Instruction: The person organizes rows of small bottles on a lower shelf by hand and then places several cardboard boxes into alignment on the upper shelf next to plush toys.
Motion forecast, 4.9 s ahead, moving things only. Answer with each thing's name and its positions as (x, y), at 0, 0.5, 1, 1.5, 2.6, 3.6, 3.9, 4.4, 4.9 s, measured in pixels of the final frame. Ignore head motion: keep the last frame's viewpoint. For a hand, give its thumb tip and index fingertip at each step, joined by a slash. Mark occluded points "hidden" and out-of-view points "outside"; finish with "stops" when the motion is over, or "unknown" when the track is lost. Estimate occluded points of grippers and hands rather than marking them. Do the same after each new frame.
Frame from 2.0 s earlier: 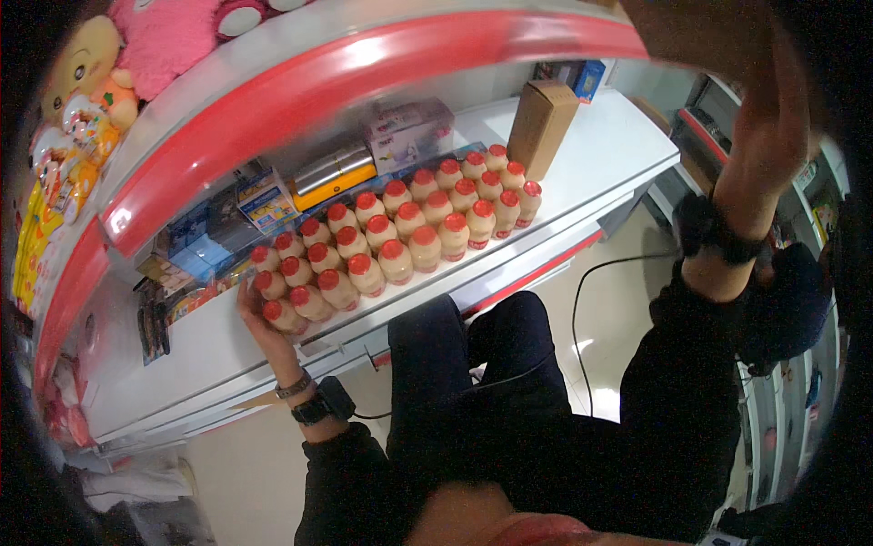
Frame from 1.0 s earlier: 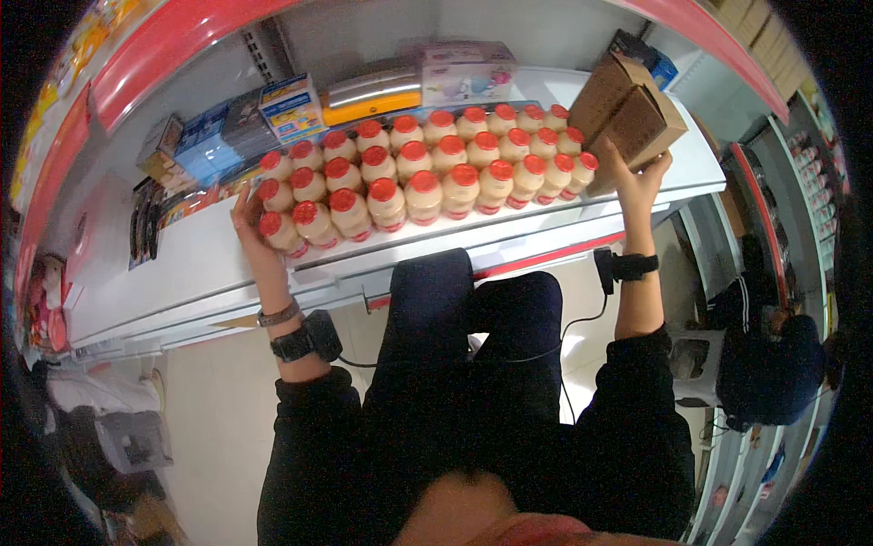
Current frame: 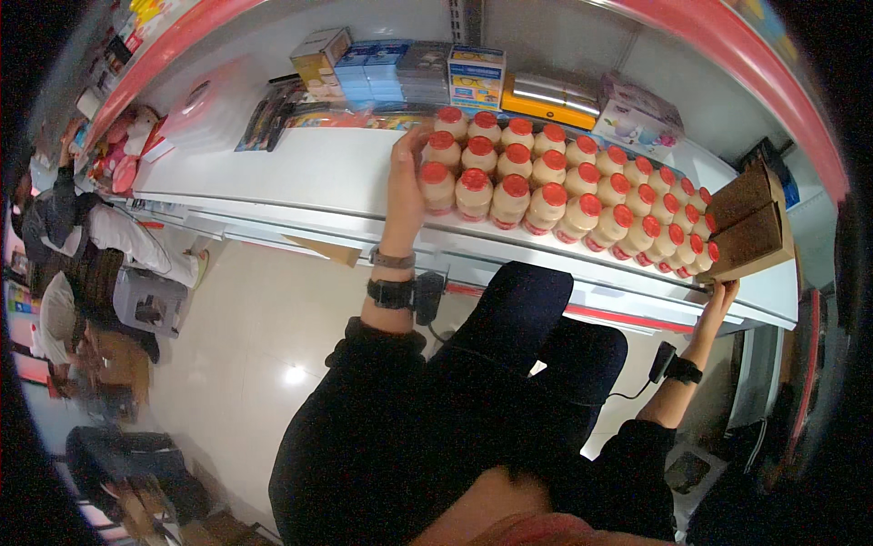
left hand: (399, 145)/(421, 125) (398, 140)/(431, 119) (405, 142)/(432, 122) (399, 140)/(431, 123) (386, 142)/(423, 119) (379, 141)/(411, 120) (467, 270)/(460, 227) (554, 375)/(549, 370) (556, 375)/(550, 366)
right hand: (720, 275)/(730, 262) (719, 273)/(724, 258) (719, 273)/(726, 256) (719, 272)/(728, 257) (601, 321)/(601, 334) stops

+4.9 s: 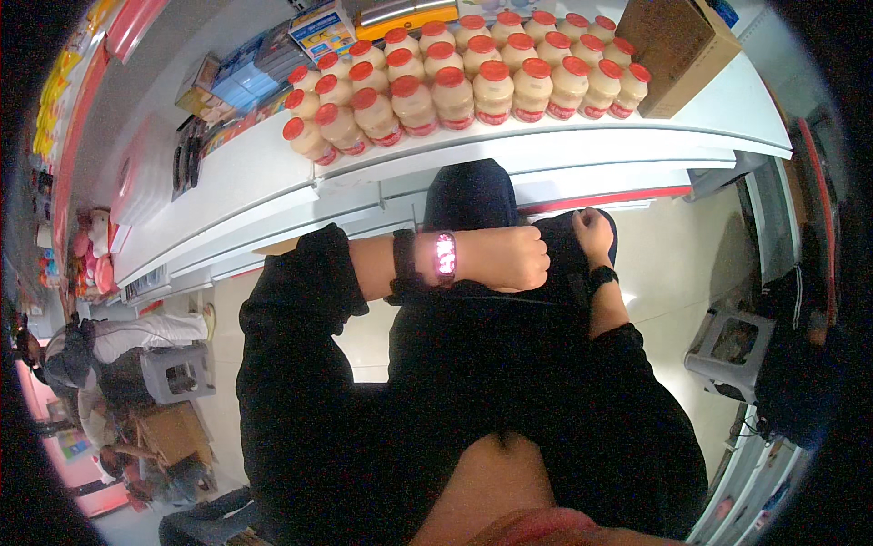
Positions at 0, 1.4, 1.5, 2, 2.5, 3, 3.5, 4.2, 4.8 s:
left hand: (529, 274)/(520, 267) (465, 263)/(433, 273) (449, 254)/(420, 265) (436, 255)/(417, 267) (448, 255)/(429, 267) (500, 235)/(475, 241) (555, 211)/(535, 209) (740, 233)/(722, 219) unknown

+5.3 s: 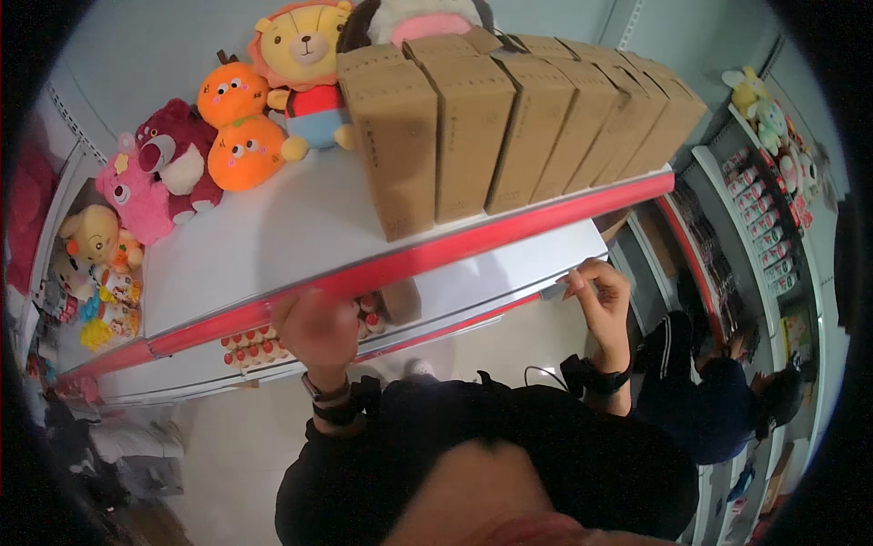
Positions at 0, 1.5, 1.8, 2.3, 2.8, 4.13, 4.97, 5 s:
tall brown cardboard box: (396, 147) (320, 170) (311, 166) (305, 161) (291, 172) (480, 291) (450, 277) (449, 277)
left hand: (337, 304)/(314, 288) (404, 208)/(312, 203) (396, 205)/(299, 208) (395, 193)/(297, 198) (393, 186)/(268, 231) (486, 327)/(446, 302) (373, 375)/(357, 368) (366, 377)/(351, 371)
right hand: (571, 272)/(568, 279) (603, 249)/(592, 254) (640, 296)/(631, 285) (736, 346)/(733, 360) (626, 270)/(618, 261) (474, 324)/(469, 282) (448, 294)/(443, 260) (447, 294)/(441, 261)

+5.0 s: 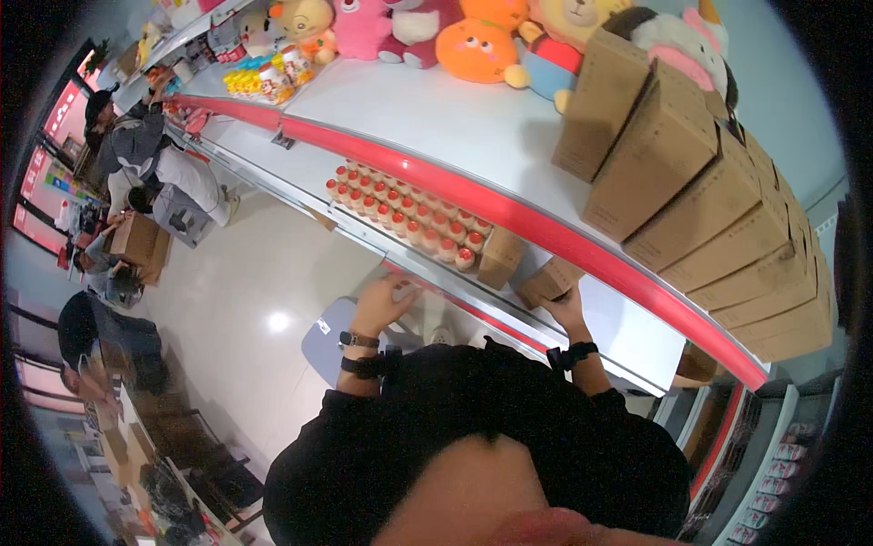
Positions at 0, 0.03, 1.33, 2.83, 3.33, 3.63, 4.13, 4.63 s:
tall brown cardboard box: (548, 283) (548, 281) (542, 282) (530, 274) stops
tall brown cardboard box: (652, 153) (652, 153) (652, 153) (641, 162) (640, 180) (646, 197) (657, 265) (608, 375)
left hand: (423, 292)/(417, 276) (417, 288)/(410, 274) (418, 268)/(418, 255) (423, 252)/(426, 243) (432, 254)/(435, 245) (426, 255)/(430, 246) (416, 259)/(420, 250) (451, 260)/(458, 251)
right hand: (534, 293)/(555, 266) (534, 293)/(553, 265) (523, 301)/(539, 271) (666, 149)/(701, 109) (630, 192)/(761, 175) (611, 212)/(764, 191) (637, 278)/(684, 243) (607, 370)/(658, 330)

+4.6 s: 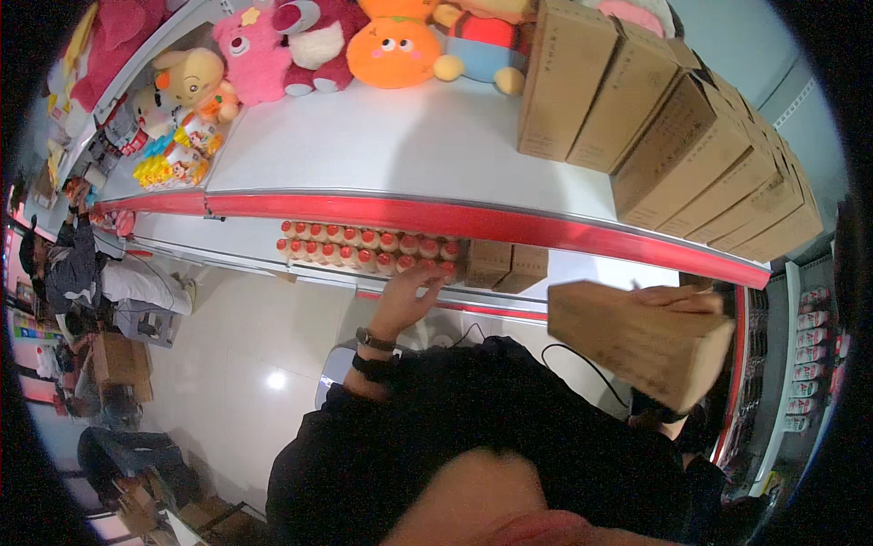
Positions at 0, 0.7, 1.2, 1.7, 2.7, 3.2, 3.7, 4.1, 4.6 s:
tall brown cardboard box: (638, 341) (551, 261) hidden hidden hidden hidden hidden hidden hidden
left hand: (438, 281)/(441, 269) (468, 279)/(472, 263) (444, 320)/(447, 305) (464, 326)/(466, 314) (472, 329)/(475, 316) (455, 314)/(457, 301) (463, 286)/(465, 259) (470, 291)/(482, 253) (472, 290)/(481, 254)
right hand: (637, 339)/(672, 285) (558, 260)/(562, 234) (529, 234)/(529, 209) (528, 235)/(526, 211) (513, 249)/(511, 226) (529, 263)/(525, 232) (629, 333)/(611, 307) (678, 179)/(740, 138) (666, 150)/(727, 118)

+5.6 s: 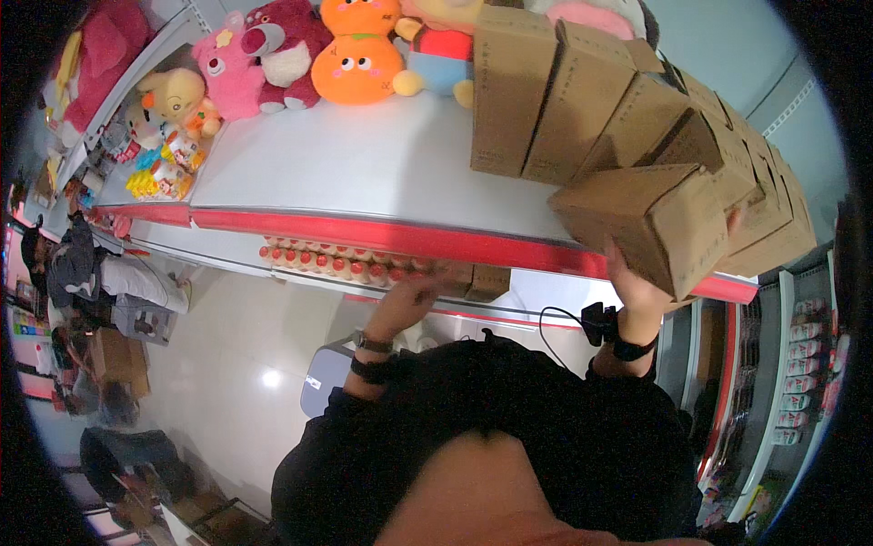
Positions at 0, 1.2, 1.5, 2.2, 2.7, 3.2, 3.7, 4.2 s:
tall brown cardboard box: (644, 221) (645, 303) (647, 354) (586, 290) (527, 284) hidden hidden hidden
left hand: (439, 290)/(445, 276) (489, 291)/(493, 281) (513, 275)/(522, 269) (475, 278)/(480, 269) (452, 273)/(449, 253) (464, 288)/(462, 263) (474, 294)/(470, 267) (481, 289)/(472, 258)
right hand: (609, 228)/(710, 207) (644, 347)/(674, 312) (661, 380)/(690, 335) (585, 298)/(606, 275) (536, 274)/(545, 257) (523, 267)/(532, 255) (540, 275)/(543, 254) (528, 265)/(532, 246)

